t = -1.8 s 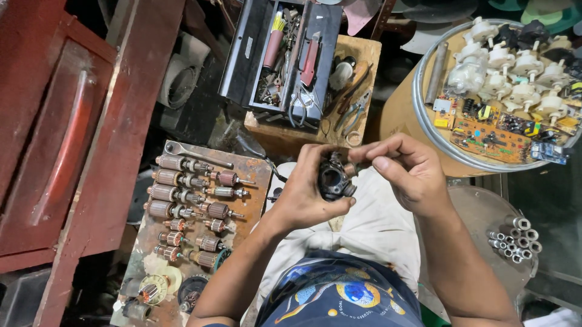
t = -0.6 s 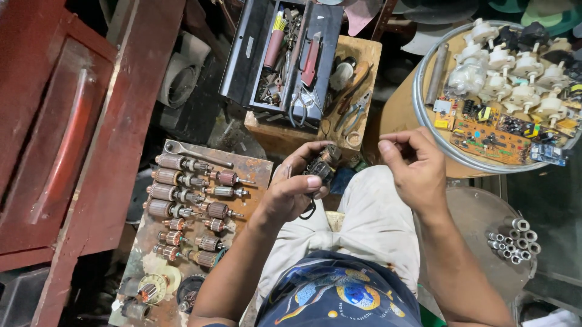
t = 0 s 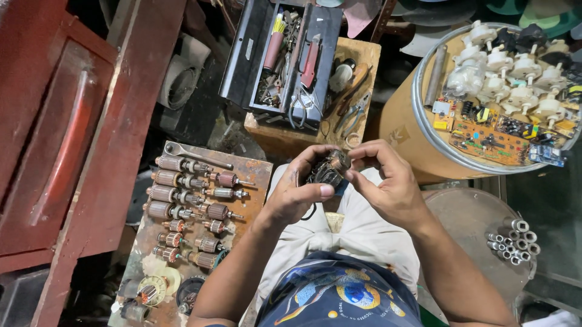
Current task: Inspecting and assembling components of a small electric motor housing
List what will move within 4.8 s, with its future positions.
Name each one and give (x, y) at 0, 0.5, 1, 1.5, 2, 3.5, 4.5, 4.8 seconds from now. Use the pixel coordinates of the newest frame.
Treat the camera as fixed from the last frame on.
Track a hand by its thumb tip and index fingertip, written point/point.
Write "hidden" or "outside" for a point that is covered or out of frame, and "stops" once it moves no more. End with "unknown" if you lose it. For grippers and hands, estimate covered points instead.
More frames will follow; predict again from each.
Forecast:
small black motor stator with copper coils: (330, 171) (331, 173) (332, 174) (341, 187) (327, 170) (326, 172) (326, 169) (337, 181)
left hand: (330, 192)/(338, 148) (335, 197)/(337, 150) (332, 198)/(341, 153) (345, 222)/(353, 166) (336, 186)/(329, 145) (352, 193)/(330, 145) (334, 187)/(331, 148) (355, 207)/(340, 152)
right hand: (347, 175)/(351, 155) (365, 168)/(357, 163) (357, 171)/(353, 166) (360, 164)/(359, 159) (374, 188)/(369, 188) (380, 175)/(376, 173) (365, 173)/(360, 168) (374, 166)/(369, 163)

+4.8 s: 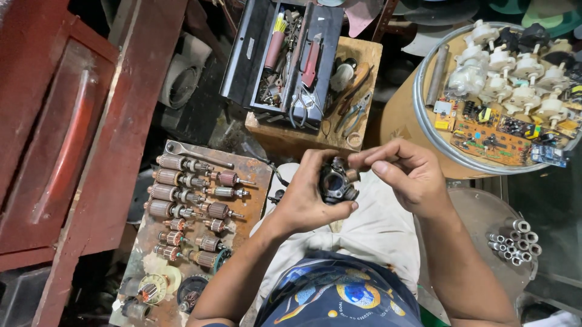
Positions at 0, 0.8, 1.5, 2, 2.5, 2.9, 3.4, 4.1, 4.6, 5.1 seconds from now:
small black motor stator with copper coils: (336, 182) (329, 174) (327, 171) (335, 183) (338, 174) (327, 168) (340, 183) (314, 162) (319, 163) (318, 165)
left hand: (355, 208)/(340, 153) (353, 199)/(334, 150) (351, 196)/(331, 152) (356, 214)/(345, 161) (339, 194)/(342, 153) (348, 192)/(328, 148) (354, 209)/(341, 153) (341, 181)/(311, 132) (342, 187)/(318, 136) (309, 183)/(326, 141)
right hand: (374, 166)/(369, 163) (378, 173)/(371, 171) (382, 178)/(376, 175) (372, 158)/(367, 154) (365, 165)/(361, 161) (383, 179)/(376, 175) (387, 160)/(380, 155) (370, 164)/(372, 154) (352, 163)/(355, 140) (348, 166)/(344, 162)

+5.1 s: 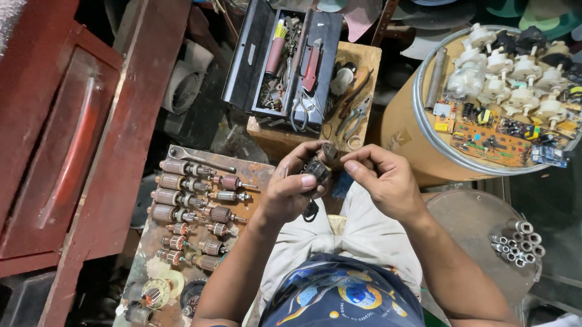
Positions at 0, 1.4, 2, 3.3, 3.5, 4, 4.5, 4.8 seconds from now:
small black motor stator with copper coils: (319, 165) (314, 164) (316, 165) (318, 165) (334, 182) (331, 176) (322, 167) (331, 174)
left hand: (310, 182)/(326, 142) (321, 181)/(320, 142) (327, 182)/(321, 144) (328, 184)/(325, 145) (352, 219)/(348, 162) (335, 201)/(334, 153) (326, 182)/(329, 144) (350, 200)/(334, 149)
right hand: (348, 166)/(344, 162) (372, 182)/(367, 182) (369, 183)/(366, 181) (366, 175)/(361, 173) (368, 158)/(362, 154) (366, 163)/(361, 159) (367, 169)/(360, 162) (373, 168)/(366, 166)

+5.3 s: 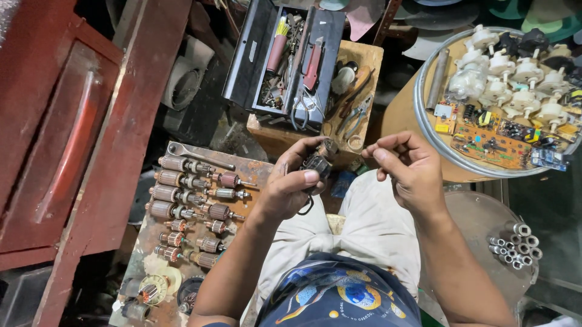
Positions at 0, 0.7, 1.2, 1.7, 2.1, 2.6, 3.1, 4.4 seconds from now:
left hand: (315, 178)/(326, 138) (310, 171)/(320, 137) (313, 173)/(320, 136) (316, 167)/(324, 139) (317, 164)/(325, 138) (315, 163)/(326, 132) (321, 169)/(335, 121) (291, 174)/(328, 131)
right hand: (378, 151)/(383, 143) (390, 115)/(401, 112) (419, 42)/(431, 5) (397, 72)/(397, 42) (401, 99)/(402, 68) (457, 37)/(441, 7) (331, 173)/(342, 116) (370, 160)/(363, 164)

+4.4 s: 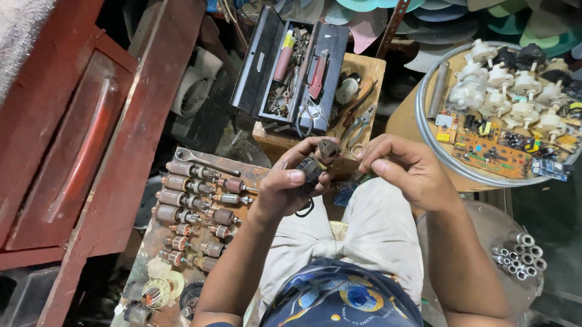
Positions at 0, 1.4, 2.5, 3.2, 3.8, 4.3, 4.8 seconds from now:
small black motor stator with copper coils: (316, 163) (318, 163) (309, 161) (319, 170) (331, 194) (318, 180) (328, 205)
left hand: (297, 178)/(333, 137) (336, 185)/(317, 135) (326, 184)/(307, 129) (343, 191)/(316, 135) (342, 230)/(343, 170) (323, 198)/(324, 158) (351, 231)/(331, 175)
right hand: (374, 166)/(367, 170) (418, 166)/(402, 165) (457, 174)/(442, 177) (365, 184)/(352, 183) (371, 169)/(365, 173) (374, 195)/(368, 197) (387, 206)/(378, 210)

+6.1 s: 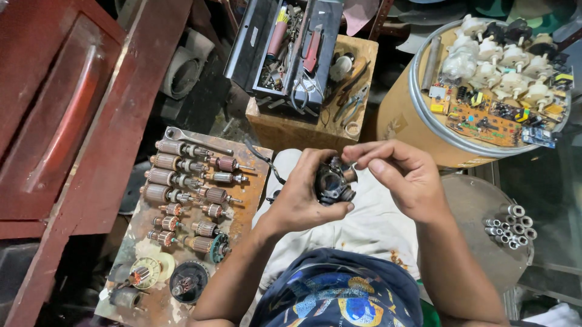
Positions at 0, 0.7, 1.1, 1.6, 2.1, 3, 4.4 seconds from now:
small black motor stator with copper coils: (334, 182) (327, 176) (314, 170) (316, 170) (319, 180) (321, 187) (310, 162)
left hand: (350, 210)/(338, 155) (345, 210)/(336, 150) (298, 184)/(329, 149) (299, 184)/(332, 149) (302, 195)/(339, 157) (307, 206)/(340, 164) (329, 184)/(312, 137)
right hand: (368, 162)/(358, 162) (373, 153)/(367, 154) (411, 133)/(415, 138) (377, 150)/(377, 143) (381, 138)/(386, 129) (359, 175)/(355, 175) (369, 183)/(365, 186)

